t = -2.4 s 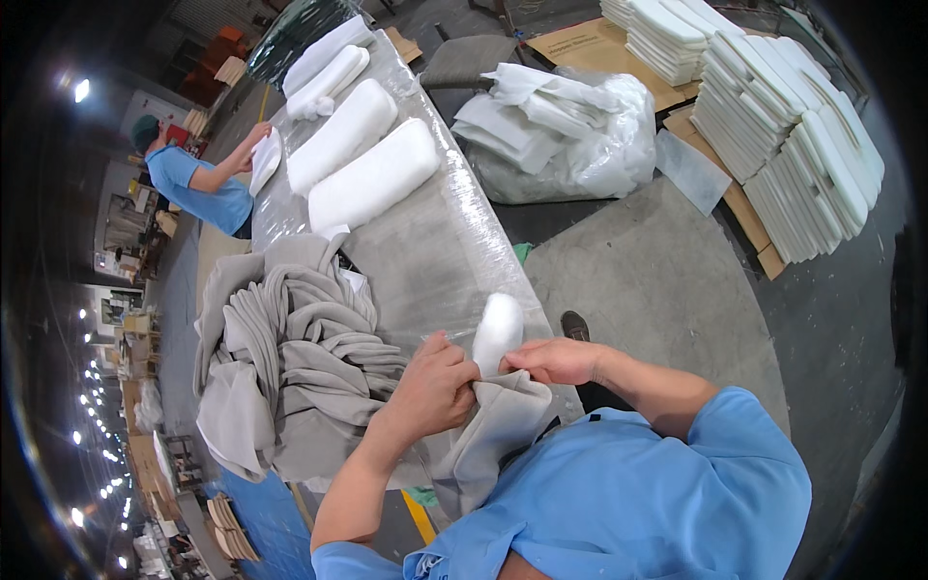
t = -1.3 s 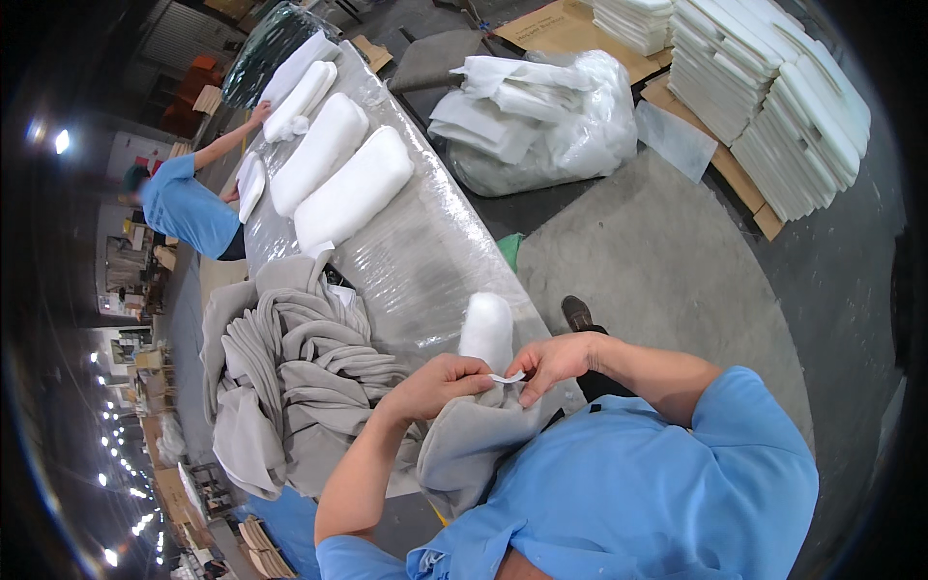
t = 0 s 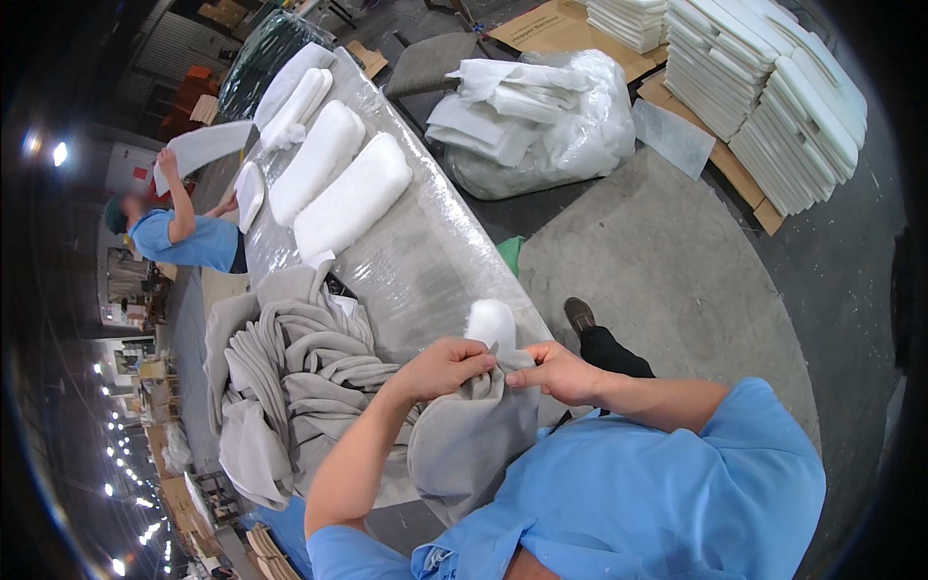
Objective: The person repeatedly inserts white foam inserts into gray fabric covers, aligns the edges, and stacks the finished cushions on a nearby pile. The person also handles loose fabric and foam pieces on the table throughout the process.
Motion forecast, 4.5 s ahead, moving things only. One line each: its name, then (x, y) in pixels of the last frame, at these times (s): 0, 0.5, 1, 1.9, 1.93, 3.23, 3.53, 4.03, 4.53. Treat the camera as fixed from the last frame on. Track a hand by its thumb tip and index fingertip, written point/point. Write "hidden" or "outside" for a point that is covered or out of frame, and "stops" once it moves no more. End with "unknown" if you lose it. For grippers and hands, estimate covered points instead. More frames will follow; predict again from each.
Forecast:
gray fabric cover: (470, 439) (463, 431) (467, 392) (535, 372) (536, 373) (540, 411) (528, 411) (532, 403) (509, 431)
white foam insert: (492, 328) (491, 322) (483, 302) hidden hidden (537, 345) (539, 335) (539, 316) (529, 325)
left hand: (495, 364)/(488, 379) (492, 360)/(474, 379) (488, 311)/(478, 311) (567, 297)/(560, 315) (569, 298)/(561, 316) (495, 415)/(486, 415) (481, 405)/(479, 397) (495, 401)/(491, 403) (466, 465)/(465, 467)
right hand: (506, 375)/(496, 377) (497, 359)/(505, 373) (493, 311)/(488, 309) (574, 299)/(564, 317) (575, 299)/(565, 316) (573, 290)/(572, 295) (492, 377)/(504, 381) (489, 369)/(487, 364) (541, 428)/(499, 422)

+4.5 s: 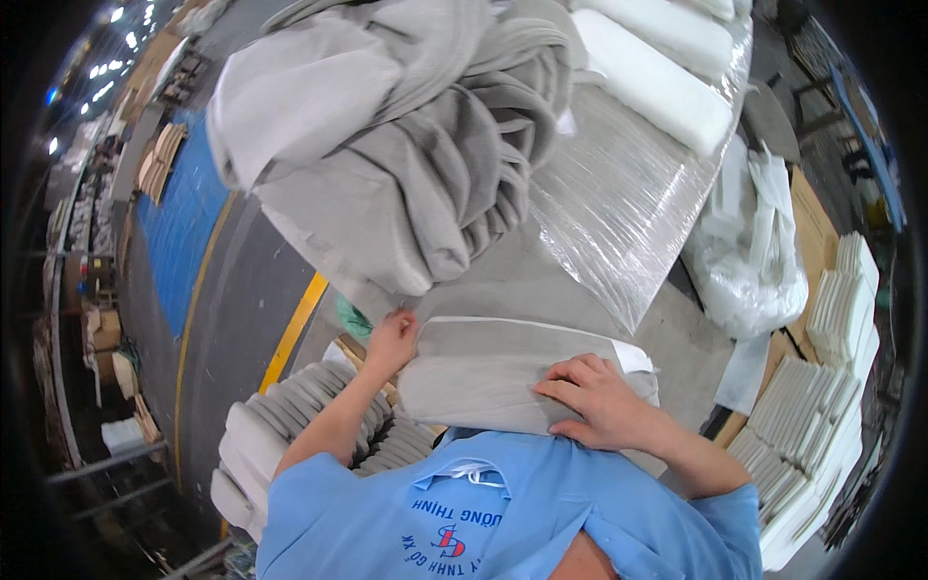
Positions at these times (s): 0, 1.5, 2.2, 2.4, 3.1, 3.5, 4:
gray fabric cover: (508, 377) (641, 334) (518, 389) (516, 388) (512, 420) (531, 430) (530, 424)
white foam insert: (631, 357) (555, 160) (610, 360) (606, 357) (587, 373) (586, 370) (576, 364)
left hand: (421, 330)/(415, 326) (576, 304)/(579, 277) (531, 350)/(527, 347) (533, 354)/(524, 355) (549, 397)/(527, 394) (556, 392)/(559, 385) (548, 391)/(559, 394)
right hand: (557, 435)/(541, 389) (644, 413)/(697, 372) (556, 454)/(551, 439) (626, 393)/(617, 390) (597, 421)/(599, 418) (603, 414)/(605, 408) (588, 396)/(588, 389)

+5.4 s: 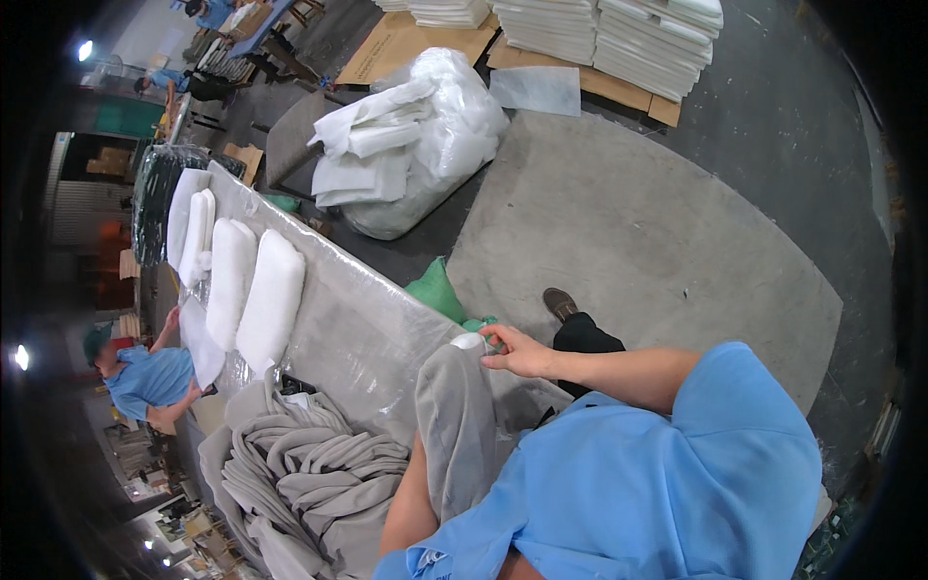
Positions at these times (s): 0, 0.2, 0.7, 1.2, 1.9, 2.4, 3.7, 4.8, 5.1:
gray fabric cover: (458, 428) (462, 429) (500, 399) (528, 386) (489, 403) (504, 397) (532, 381) stops
white foam insert: (468, 342) (467, 340) (474, 310) (489, 315) (482, 325) (491, 322) (503, 303) hidden hidden
left hand: (459, 368)/(465, 355) (459, 371)/(463, 356) (464, 354)/(475, 350) (482, 351)/(489, 353) (455, 353)/(465, 351) (463, 341)/(470, 349) (503, 311)/(497, 311) (507, 304)/(511, 292) (515, 311)/(520, 300)
right hand: (480, 357)/(481, 344) (475, 361)/(480, 350) (504, 301)/(493, 315) (508, 283)/(489, 322) (501, 312)/(498, 336) (504, 313)/(506, 321) (511, 301)/(517, 302) (520, 317)/(514, 325) (523, 317)/(517, 326)

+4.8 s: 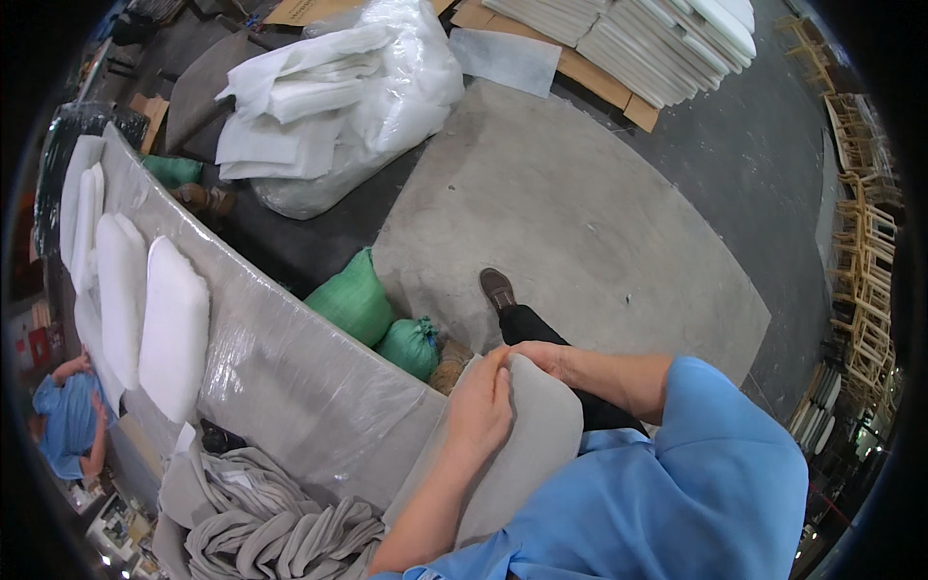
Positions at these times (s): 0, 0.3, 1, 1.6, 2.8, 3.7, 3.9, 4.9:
gray fabric cover: (519, 442) (523, 448) (491, 448) (495, 448) (463, 497) (362, 471) (428, 489) (464, 468)
left hand: (501, 369)/(502, 350) (511, 379)/(514, 361) (469, 386)/(479, 378) (466, 383)/(465, 355) (416, 527)/(411, 511) (323, 465)/(365, 437) (372, 453)/(406, 430) (502, 347)/(491, 359)
right hand: (493, 360)/(487, 369) (496, 358)/(488, 368) (533, 292)/(501, 317) (478, 316)/(466, 361) (570, 467)/(499, 473) (435, 501)/(400, 443) (449, 441)/(439, 412) (504, 386)/(500, 398)

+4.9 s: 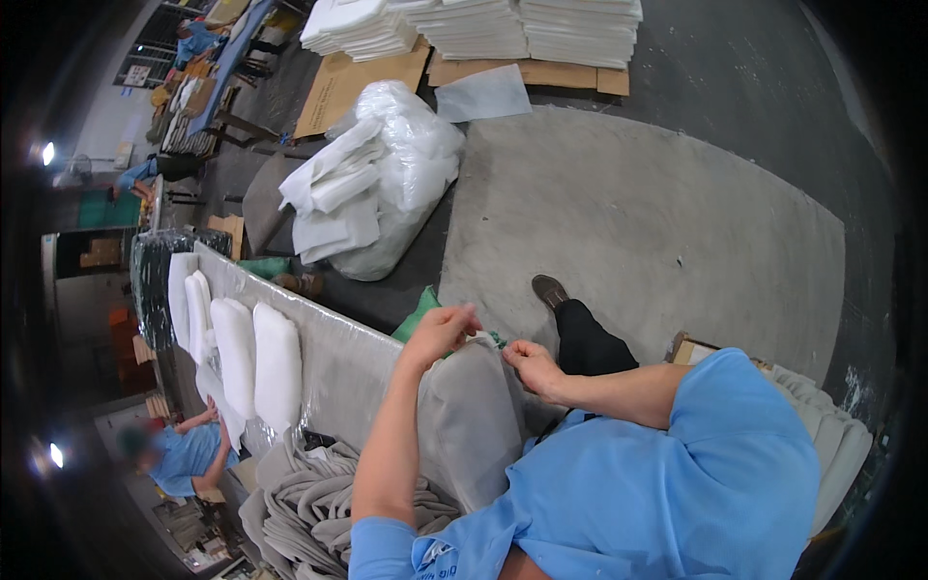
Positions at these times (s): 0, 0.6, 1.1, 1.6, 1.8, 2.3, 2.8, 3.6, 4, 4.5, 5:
gray fabric cover: (471, 420) (479, 420) (487, 413) (506, 406) (507, 411) (520, 409) (509, 407) (513, 424) (530, 416) stops
left hand: (469, 311)/(474, 326) (499, 345)/(485, 341) (507, 328)/(504, 334) (504, 324)/(501, 336) (505, 334)/(499, 353) (503, 334)/(498, 351) (455, 356)/(458, 354) (464, 432)/(454, 437) (495, 459)/(505, 461) (494, 462)/(503, 466) (498, 470)/(509, 473)
right hand: (500, 350)/(501, 361) (503, 333)/(500, 343) (505, 318)/(493, 335) (508, 316)/(504, 330) (501, 332)/(502, 341) (503, 347)/(506, 347) (468, 324)/(487, 337) (473, 396)/(476, 374) (474, 384)/(482, 366) (459, 391)/(466, 377) (460, 394)/(464, 383)

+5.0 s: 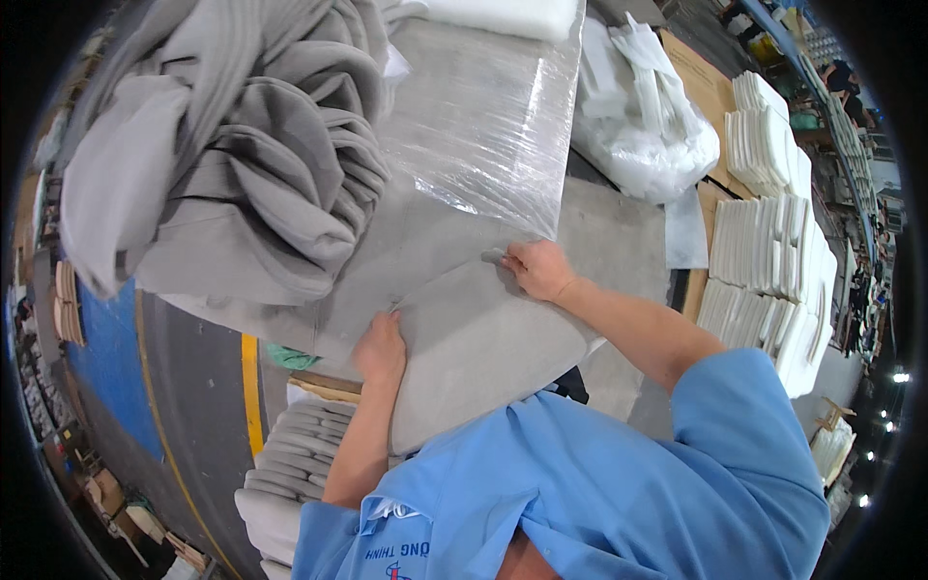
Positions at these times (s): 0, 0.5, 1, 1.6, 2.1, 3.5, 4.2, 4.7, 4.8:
gray fabric cover: (486, 348) (476, 350) (550, 197) (492, 365) (499, 370) (508, 375) (480, 326) (497, 316) (494, 302)
left hand: (397, 317)/(390, 326) (386, 365)/(371, 357) (405, 340)/(406, 307) (430, 395)/(424, 372) (415, 368)/(403, 349) (381, 366)/(381, 385) (314, 337)/(356, 324) (339, 310)/(369, 295) (357, 303)/(374, 288)
right hand: (503, 263)/(513, 264) (595, 284)/(604, 263) (615, 318)/(635, 239) (559, 362)/(543, 330) (547, 313)/(540, 292) (550, 287)/(557, 301) (549, 278)/(544, 285) (580, 255)/(568, 270) (610, 234)/(591, 246)

